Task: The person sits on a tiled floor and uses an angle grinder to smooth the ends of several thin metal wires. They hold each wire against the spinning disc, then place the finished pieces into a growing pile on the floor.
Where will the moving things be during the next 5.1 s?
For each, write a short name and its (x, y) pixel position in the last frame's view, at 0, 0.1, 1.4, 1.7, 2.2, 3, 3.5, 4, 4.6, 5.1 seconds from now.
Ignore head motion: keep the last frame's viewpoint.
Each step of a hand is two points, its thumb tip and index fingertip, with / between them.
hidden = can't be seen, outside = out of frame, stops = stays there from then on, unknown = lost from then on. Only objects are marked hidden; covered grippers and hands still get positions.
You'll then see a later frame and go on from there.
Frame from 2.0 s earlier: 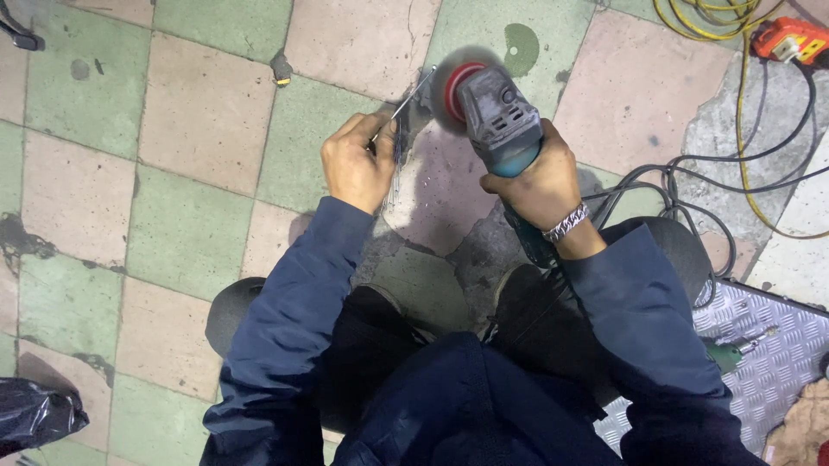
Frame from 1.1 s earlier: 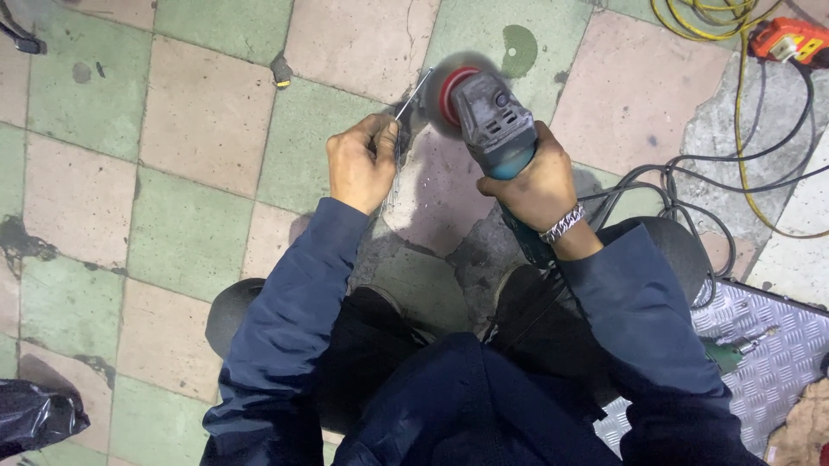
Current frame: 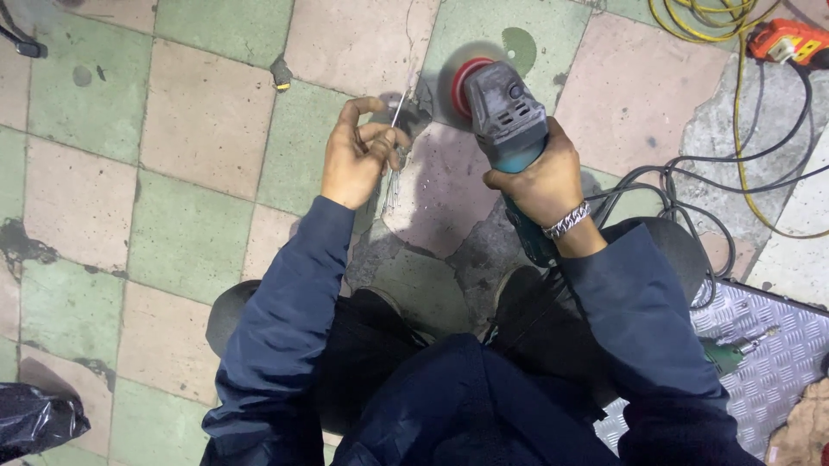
blue angle grinder: (509, 131) (507, 131) (506, 135) (505, 135) (508, 132) (573, 126) (671, 128) (660, 158) (576, 149) (581, 130)
thin metal wire: (395, 119) (398, 120) (400, 127) (400, 128) (398, 138) hidden hidden hidden (564, 184) (558, 154)
left hand: (393, 133)/(388, 113) (395, 131)/(401, 123) (398, 140)/(391, 132) (393, 141)/(386, 135) (391, 152)/(389, 145) (518, 237)/(514, 199) (528, 229)/(525, 210) (503, 225)/(497, 202) (580, 205)/(543, 178) (557, 188)/(537, 163)
right hand: (485, 176)/(521, 133) (486, 178)/(520, 135) (483, 182)/(520, 139) (481, 182)/(518, 139) (481, 180)/(521, 135) (567, 95)/(569, 91) (689, 90)/(687, 95) (684, 138)/(657, 128) (597, 143)/(557, 136) (565, 183)/(562, 179)

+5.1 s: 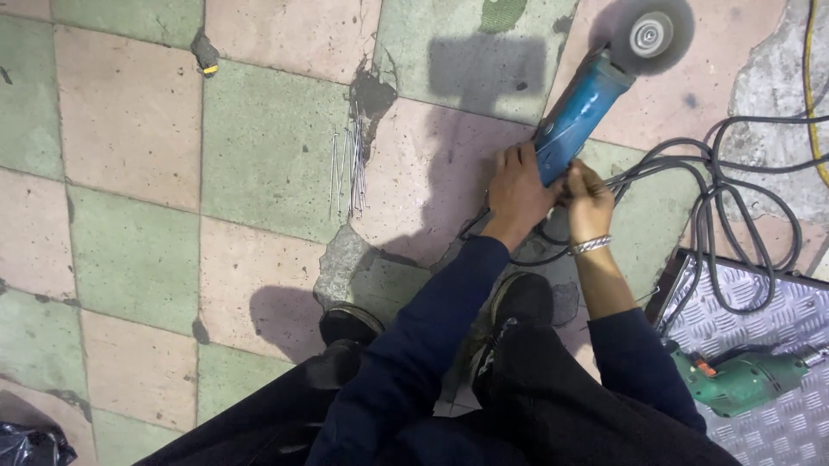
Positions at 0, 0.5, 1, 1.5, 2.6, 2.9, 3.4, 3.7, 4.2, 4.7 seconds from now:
blue angle grinder: (589, 101) (562, 113) stops
thin metal wire: (560, 135) (488, 186) (435, 242) (436, 246) (435, 240) (438, 233) (434, 239) (421, 239) (405, 240) (395, 223)
left hand: (560, 180)/(531, 148) (476, 214)/(472, 221) (331, 174)/(317, 160) (344, 168)/(340, 164) (424, 265)/(437, 255) (426, 263)/(442, 252) (453, 252)/(446, 236) (427, 248)/(439, 266) (404, 246)/(418, 270) (396, 228)/(403, 254)
right hand: (572, 170)/(567, 164) (474, 197)/(460, 210) (432, 232)/(422, 225) (433, 241)/(424, 233) (441, 236)/(425, 229) (445, 232)/(431, 230) (439, 223)/(440, 223) (422, 249)/(433, 221) (596, 410)/(620, 302) outside/(690, 432)

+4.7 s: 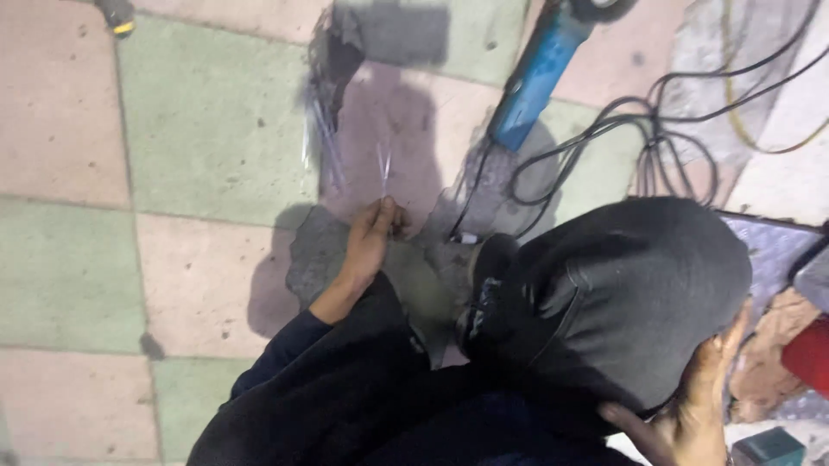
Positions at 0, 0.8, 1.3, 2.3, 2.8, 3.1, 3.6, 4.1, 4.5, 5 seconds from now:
thin metal wire: (386, 188) (372, 166) (393, 172) (457, 196) (446, 205) (438, 211) (439, 214) stops
bunch of thin metal wires: (323, 136) (323, 136) (323, 136) (323, 136) (314, 111) (318, 116) (311, 110) (318, 102) (315, 93) (329, 90)
left hand: (388, 193)/(398, 219) (378, 183)/(390, 206) (387, 180)/(400, 218) (336, 276)/(342, 269) (333, 146)/(314, 142) (337, 147)/(292, 127) (325, 135)/(302, 127) (337, 124)/(319, 121) (325, 109)/(297, 89) (343, 106)/(335, 115)
right hand: (604, 402)/(716, 335) (756, 250)/(732, 357) (682, 331)/(713, 271) (461, 177)/(450, 179) (447, 193)/(430, 194) (437, 195)/(422, 200) (441, 200)/(426, 205) (440, 201)/(426, 205) stops

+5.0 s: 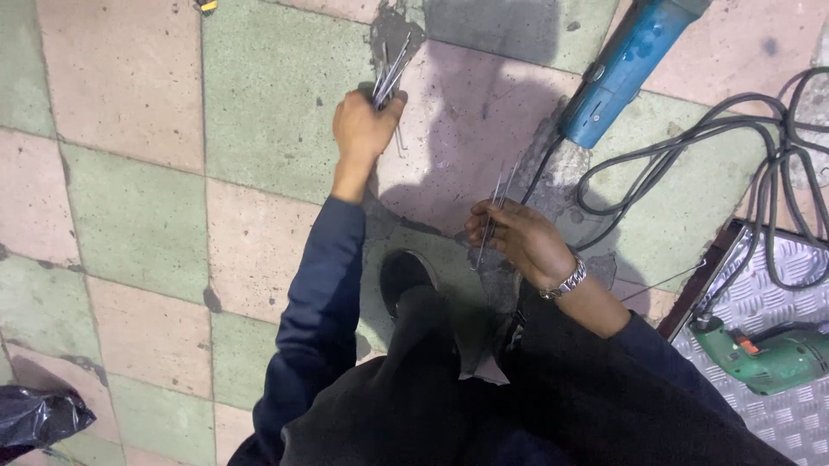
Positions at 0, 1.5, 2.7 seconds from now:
bunch of thin metal wires: (387, 80) (448, 219) (429, 225)
left hand: (400, 98)/(391, 106) (455, 210)/(457, 200) (444, 223)/(446, 210)
right hand: (491, 208)/(475, 215) (462, 231)/(475, 209) (444, 219)/(439, 199)

